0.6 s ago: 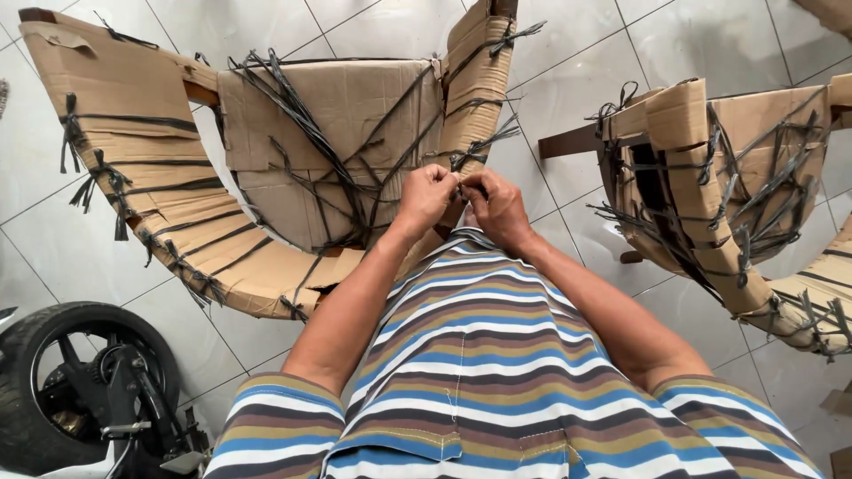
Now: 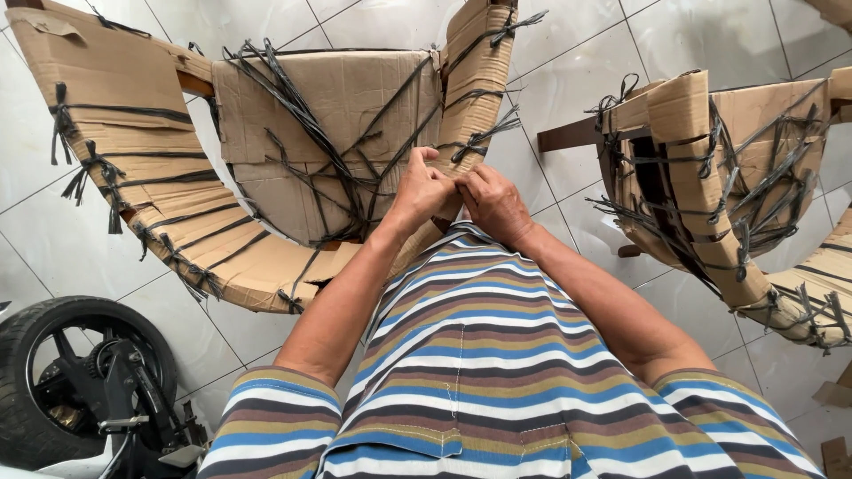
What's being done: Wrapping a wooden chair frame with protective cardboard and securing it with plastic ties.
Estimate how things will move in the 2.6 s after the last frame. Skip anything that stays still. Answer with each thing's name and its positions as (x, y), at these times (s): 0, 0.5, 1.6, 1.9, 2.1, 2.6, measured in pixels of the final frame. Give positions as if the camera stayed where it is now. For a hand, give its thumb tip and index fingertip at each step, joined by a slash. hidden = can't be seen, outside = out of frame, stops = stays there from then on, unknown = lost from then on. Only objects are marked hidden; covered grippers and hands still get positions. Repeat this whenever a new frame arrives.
left hand: (457, 182)/(435, 159) (449, 185)/(447, 181) (441, 191)/(441, 191) (404, 222)/(404, 220) (376, 231)/(378, 237) (349, 210)/(352, 218)
right hand: (460, 186)/(456, 183) (461, 188)/(460, 188) (475, 189)/(478, 193) (507, 153)/(501, 148) (422, 145)/(420, 125) (411, 147)/(414, 127)

